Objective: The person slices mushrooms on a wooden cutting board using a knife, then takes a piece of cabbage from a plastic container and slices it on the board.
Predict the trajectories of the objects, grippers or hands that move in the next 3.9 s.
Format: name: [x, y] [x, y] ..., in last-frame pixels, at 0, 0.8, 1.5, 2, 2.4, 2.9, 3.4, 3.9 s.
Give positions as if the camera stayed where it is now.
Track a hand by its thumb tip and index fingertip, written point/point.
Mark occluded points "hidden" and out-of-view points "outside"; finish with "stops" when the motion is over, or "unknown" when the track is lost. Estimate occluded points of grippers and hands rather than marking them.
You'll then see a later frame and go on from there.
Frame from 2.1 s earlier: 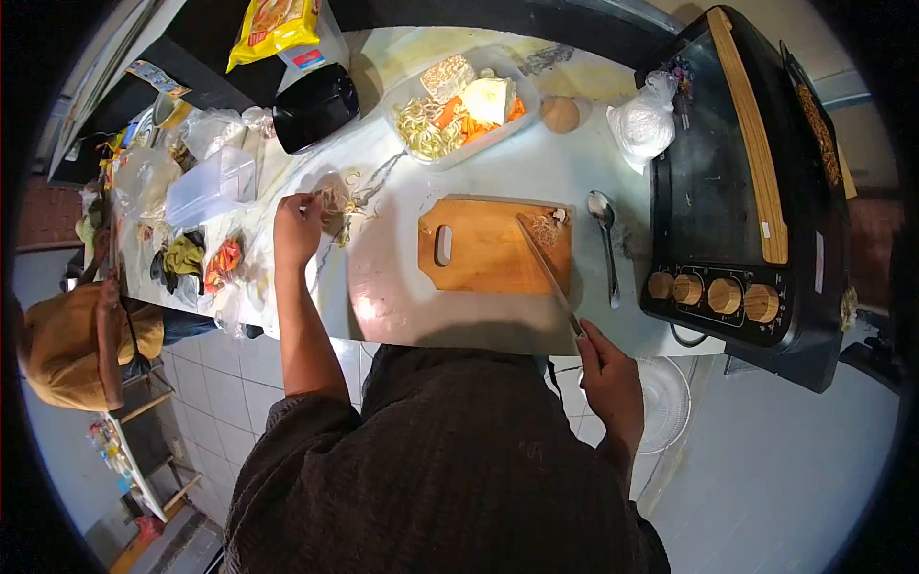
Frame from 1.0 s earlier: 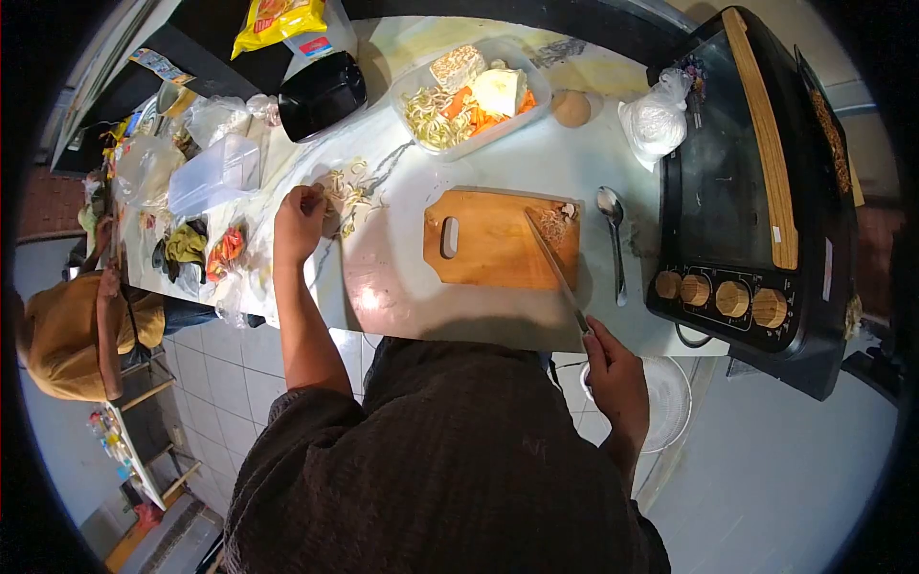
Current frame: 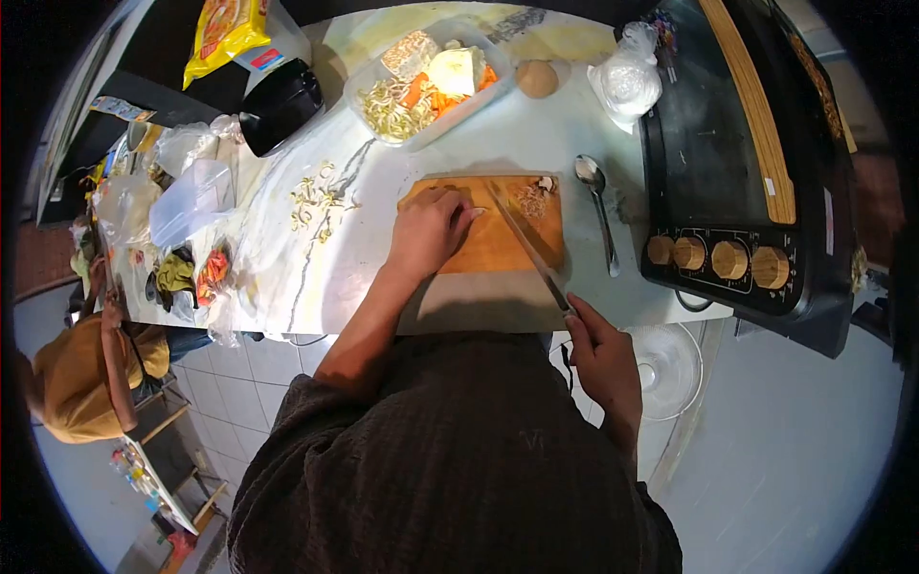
bean sprout: [478, 211] [483, 207] [480, 209] [477, 206] [356, 109] hidden hidden hidden
bean sprout: hidden hidden hidden hidden hidden hidden [293, 183] [364, 172]
left hand: [476, 213]/[463, 210] [480, 212]/[467, 211] [480, 212]/[464, 213] [472, 209]/[457, 213] [349, 110]/[342, 105] [301, 205]/[298, 193] [292, 184]/[293, 186] [362, 182]/[367, 165]

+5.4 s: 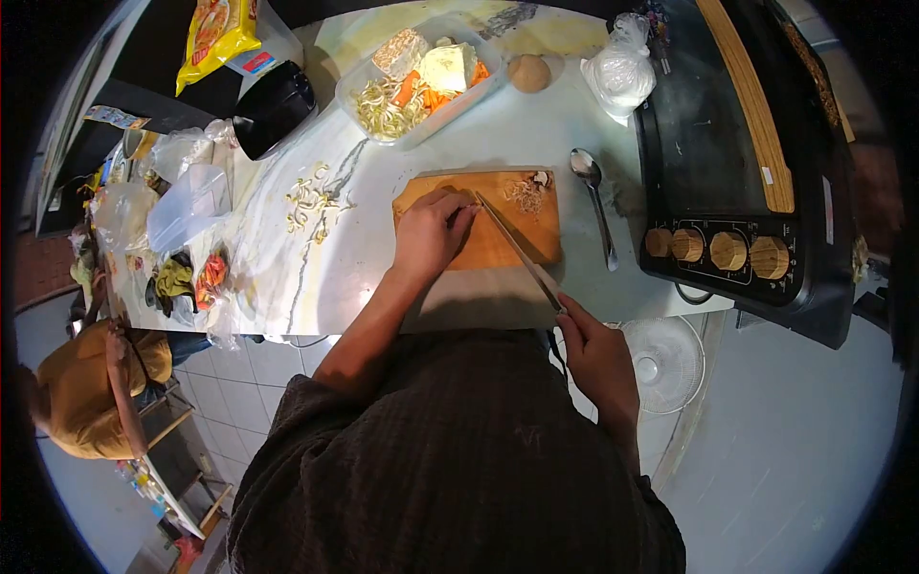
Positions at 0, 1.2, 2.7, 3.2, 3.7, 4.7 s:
kitchen knife: [527, 260] [551, 259] [551, 261] [551, 259] [552, 259] [533, 266]
bean sprout: hidden hidden [294, 190] [295, 186] [347, 172] [474, 207]
left hand: [473, 210]/[469, 204] [296, 210]/[294, 196] [291, 193]/[295, 185] [286, 191]/[288, 187] [340, 176]/[345, 172] [471, 215]/[469, 208]
right hand: [563, 316]/[562, 302] [587, 318]/[590, 300] [585, 321]/[589, 302] [586, 321]/[587, 306] [587, 320]/[590, 300] [570, 325]/[573, 302]

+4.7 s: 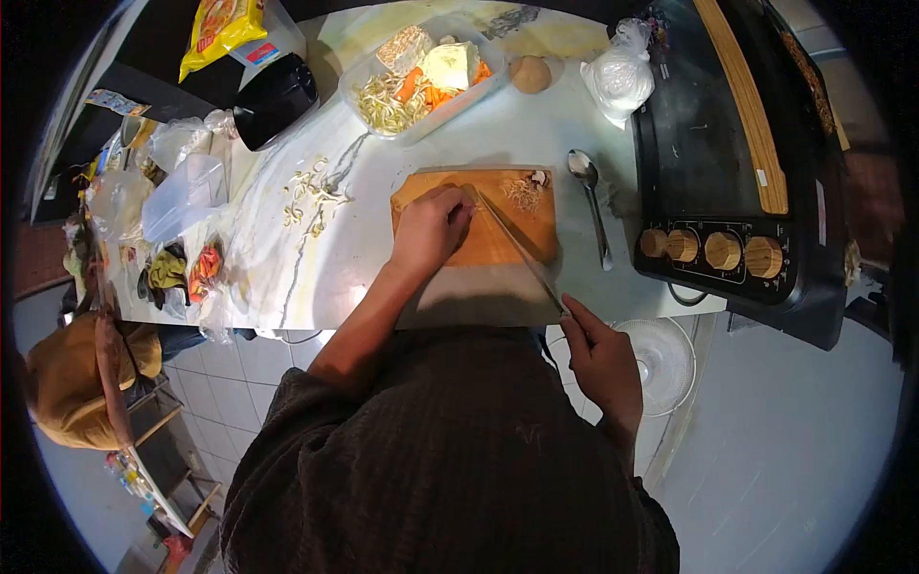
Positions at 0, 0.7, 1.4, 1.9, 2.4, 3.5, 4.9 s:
kitchen knife: [530, 263] [525, 260] [552, 265] [549, 258] [549, 259] [550, 262] [535, 258]
bean sprout: [472, 204] [475, 204] [378, 89] hidden hidden hidden hidden
left hand: [469, 211]/[467, 204] [471, 210]/[466, 204] [369, 95]/[361, 85] [288, 184]/[288, 170] [288, 196]/[286, 192] [460, 205]/[470, 193] [465, 204]/[462, 193]
right hand: [567, 322]/[569, 300] [563, 316]/[561, 302] [588, 320]/[586, 313] [586, 314]/[583, 306] [582, 315]/[585, 301] [581, 318]/[585, 300] [566, 316]/[572, 297]

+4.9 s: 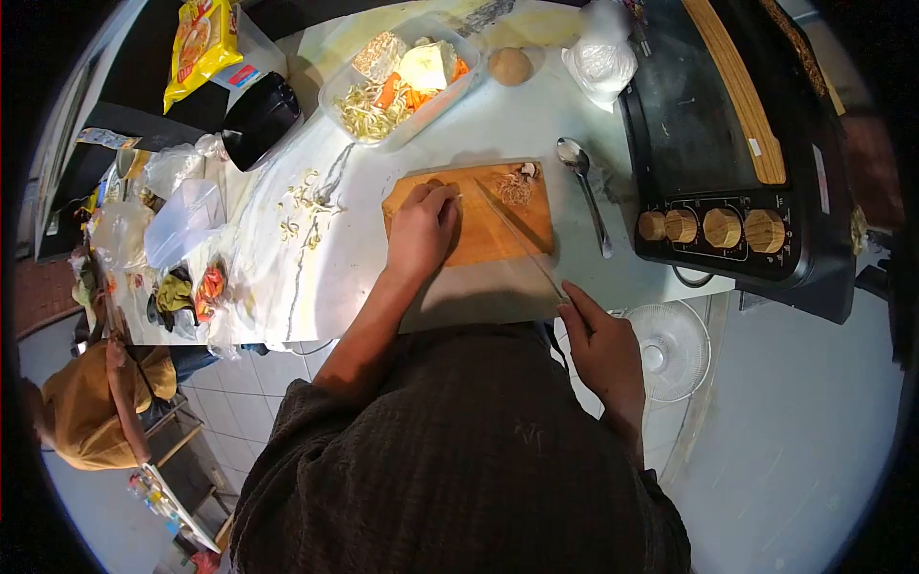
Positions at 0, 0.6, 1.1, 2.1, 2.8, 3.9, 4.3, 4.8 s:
bean sprout: [457, 198] [467, 203] [467, 200] [464, 199] [347, 112] hidden hidden hidden
bean sprout: hidden hidden hidden hidden hidden hidden [317, 189] [470, 200]
left hand: [454, 203]/[451, 193] [461, 210]/[457, 201] [462, 210]/[459, 199] [460, 208]/[458, 200] [360, 109]/[353, 94] [280, 200]/[282, 193] [307, 190]/[312, 182] [462, 205]/[462, 196]

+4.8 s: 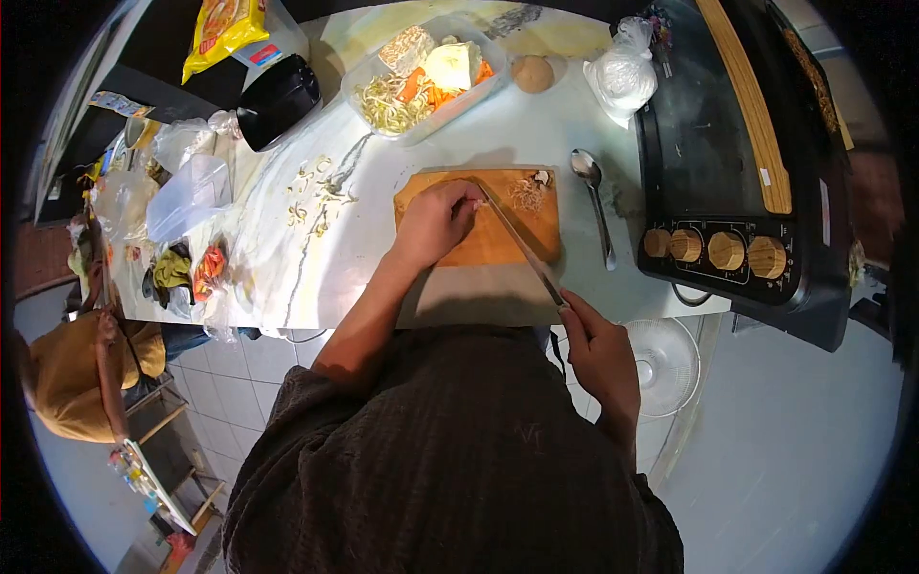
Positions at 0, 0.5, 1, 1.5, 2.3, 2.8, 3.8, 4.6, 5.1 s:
kitchen knife: [530, 255] [531, 253] [530, 252] [537, 256] [550, 255] [550, 255] [532, 261] [549, 255] [550, 255]
bean sprout: [484, 202] [483, 200] [482, 199] [470, 184] hidden hidden hidden hidden hidden
bean sprout: hidden hidden hidden hidden [331, 192] [402, 185] [483, 204] [418, 137] hidden
left hand: [476, 206]/[476, 197] [477, 204]/[474, 196] [473, 203]/[473, 196] [460, 191]/[460, 181] [325, 189]/[316, 183] [392, 180]/[387, 176] [472, 202]/[466, 200] [422, 140]/[413, 139] [324, 120]/[318, 124]
right hand: [566, 311]/[565, 297] [568, 308]/[567, 297] [564, 308]/[564, 296] [573, 312]/[572, 298] [583, 308]/[585, 291] [580, 308]/[580, 291] [566, 314]/[567, 295] [579, 312]/[583, 293] [580, 312]/[580, 298]

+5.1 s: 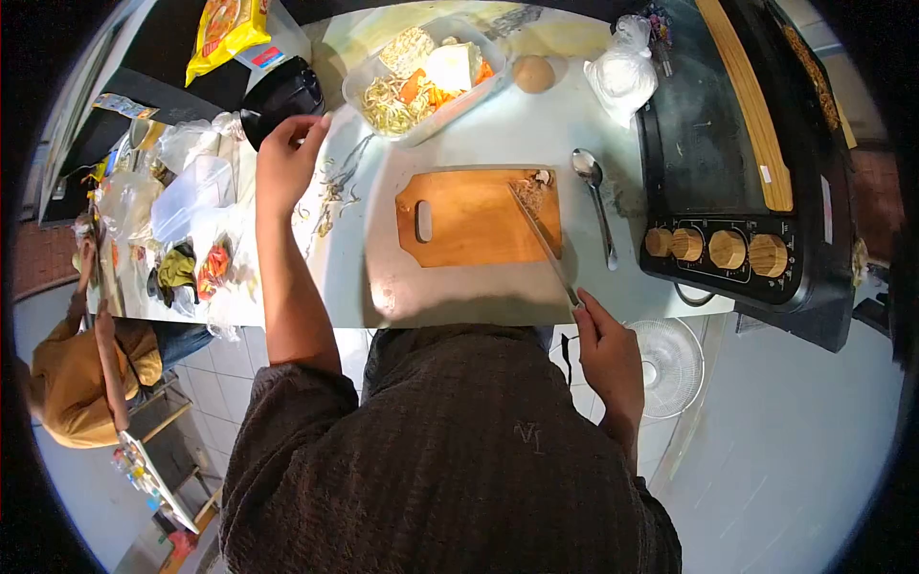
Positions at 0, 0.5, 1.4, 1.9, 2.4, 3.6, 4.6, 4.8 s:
bean sprout: hidden [346, 206] [469, 195] [491, 202] [497, 200] hidden hidden hidden
bean sprout: hidden hidden hidden hidden hidden hidden [435, 185] [479, 199]
left hand: [325, 121]/[320, 125] [341, 213]/[338, 202] [462, 194]/[465, 187] [489, 202]/[485, 198] [490, 203]/[483, 201] [328, 163]/[323, 163] [424, 193]/[421, 191] [472, 205]/[471, 197]

